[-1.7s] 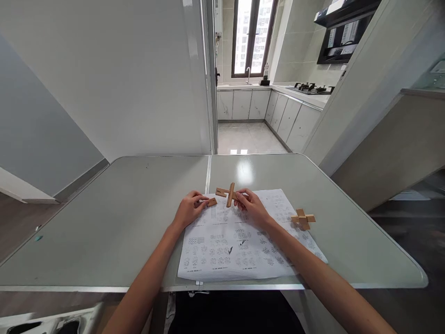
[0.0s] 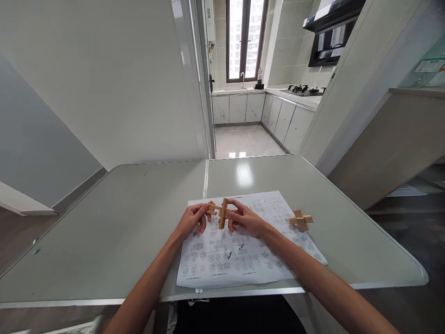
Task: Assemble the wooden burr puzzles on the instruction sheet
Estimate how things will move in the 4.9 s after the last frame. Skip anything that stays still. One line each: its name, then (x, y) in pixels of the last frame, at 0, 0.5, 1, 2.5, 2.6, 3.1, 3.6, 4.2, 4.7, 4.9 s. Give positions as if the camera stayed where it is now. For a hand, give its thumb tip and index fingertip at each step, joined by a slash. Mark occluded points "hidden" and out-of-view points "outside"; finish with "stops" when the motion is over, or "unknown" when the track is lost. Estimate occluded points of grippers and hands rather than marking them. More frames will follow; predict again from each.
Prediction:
flat notched brown wooden piece: (218, 211) (219, 210) (220, 209) (219, 206) (217, 204) (204, 211) hidden hidden (214, 214) (213, 213)
flat slotted brown wooden piece: (223, 213) (226, 212) (228, 212) (231, 208) (233, 206) (235, 203) (235, 203) (233, 205) stops
left hand: (208, 204)/(210, 218) (208, 204)/(211, 216) (210, 205)/(212, 215) (208, 202)/(211, 210) (207, 200)/(209, 210) (200, 197)/(202, 205) (216, 208)/(217, 211) (219, 214)/(220, 215) (218, 212)/(216, 213) (217, 212)/(215, 212)
right hand: (228, 214)/(222, 206) (229, 212)/(225, 208) (228, 212)/(227, 208) (233, 204)/(227, 204) (235, 201)/(229, 202) (237, 198)/(233, 199) (237, 198)/(234, 201) (234, 201)/(234, 206) stops

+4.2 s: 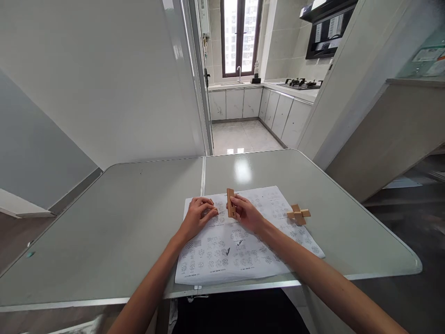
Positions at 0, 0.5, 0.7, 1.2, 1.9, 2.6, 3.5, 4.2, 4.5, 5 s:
flat slotted brown wooden piece: (230, 202) (230, 205) (229, 204) (228, 206) (215, 213) (212, 213) stops
left hand: (216, 211)/(217, 212) (215, 210)/(213, 210) (214, 209)/(212, 209) (212, 207)/(212, 207) (221, 222)/(217, 212) (218, 219)/(217, 207) (215, 212)/(215, 203) stops
right hand: (231, 198)/(231, 203) (229, 200)/(232, 205) (229, 200)/(231, 205) (228, 202)/(225, 201) (222, 210)/(222, 209) (219, 216)/(218, 217) stops

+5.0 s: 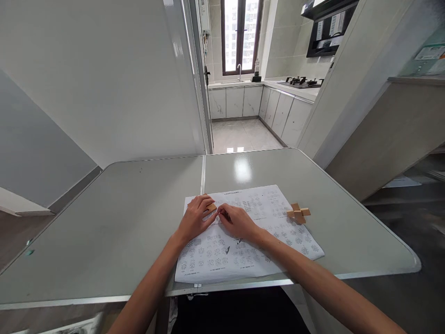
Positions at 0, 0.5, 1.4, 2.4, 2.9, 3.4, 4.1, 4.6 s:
light wooden burr puzzle: (298, 213) (298, 213) (298, 214) (214, 213) stops
left hand: (216, 212)/(217, 203) (215, 213)/(216, 206) (213, 209)/(216, 212) (222, 227)/(218, 204) stops
right hand: (222, 215)/(219, 216) (234, 211)/(232, 212) (302, 217)/(300, 211) (222, 214)/(220, 211) stops

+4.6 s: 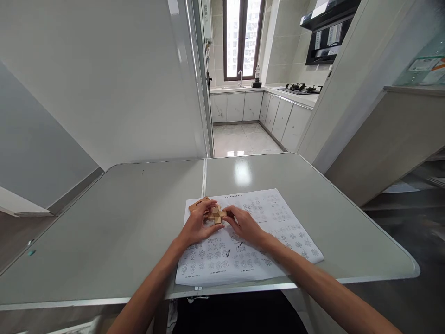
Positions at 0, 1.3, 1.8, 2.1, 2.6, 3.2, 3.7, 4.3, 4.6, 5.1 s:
left hand: (224, 228)/(218, 204) (225, 226)/(219, 204) (226, 229)/(227, 207) (228, 230)/(222, 203) (226, 228)/(222, 206) (226, 227)/(221, 209) (227, 227)/(221, 210) (227, 230)/(223, 209) (225, 225)/(228, 210) (225, 224)/(228, 209)
right hand: (225, 217)/(224, 216) (225, 216)/(226, 215) (225, 211)/(225, 214) (226, 209)/(229, 213) (225, 212)/(227, 217) (225, 213)/(225, 216) (226, 214)/(224, 217) (226, 213)/(226, 220) (225, 210)/(231, 220) (226, 207)/(228, 220)

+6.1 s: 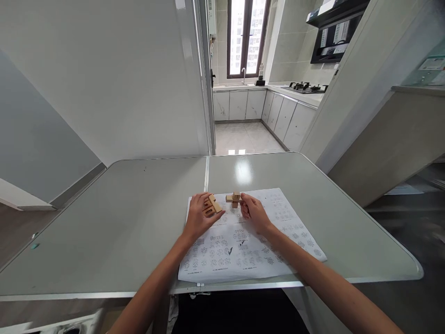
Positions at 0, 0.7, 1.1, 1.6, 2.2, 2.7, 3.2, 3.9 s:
light wooden burr puzzle: (234, 199) (232, 201) (232, 201) (226, 203) (225, 204) (225, 205) (224, 208) (224, 211)
light notched wooden block: (215, 203) (222, 211) (221, 205) (215, 206) (215, 206) (214, 207) (213, 211) (213, 212)
left hand: (223, 212)/(215, 197) (225, 221)/(225, 203) (220, 214)/(221, 202) (216, 212)/(217, 202) (216, 213)/(215, 198) (215, 214)/(214, 198) (215, 213)/(213, 197) (203, 205)/(211, 196)
right hand: (241, 193)/(246, 206) (243, 193)/(243, 201) (237, 200)/(241, 201) (233, 210)/(233, 209) (231, 214)/(226, 198) (226, 216)/(223, 196) (225, 218)/(222, 199) (227, 219)/(222, 202)

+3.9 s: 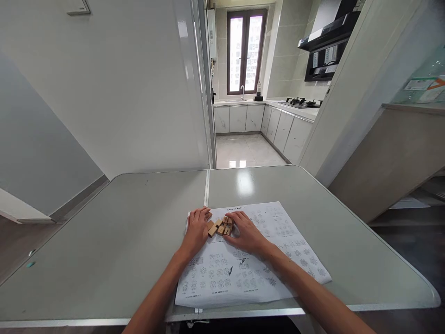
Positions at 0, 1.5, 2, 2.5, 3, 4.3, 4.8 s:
left hand: (204, 220)/(212, 211) (203, 216)/(207, 211) (202, 216)/(207, 210) (197, 215)/(202, 209) (196, 213)/(197, 210) (200, 211)/(199, 215) (205, 211)/(207, 217)
right hand: (228, 235)/(223, 217) (229, 238)/(223, 226) (224, 244)/(221, 221) (223, 244)/(220, 222) (223, 243)/(221, 222) (224, 243)/(221, 223) (224, 236)/(222, 220)

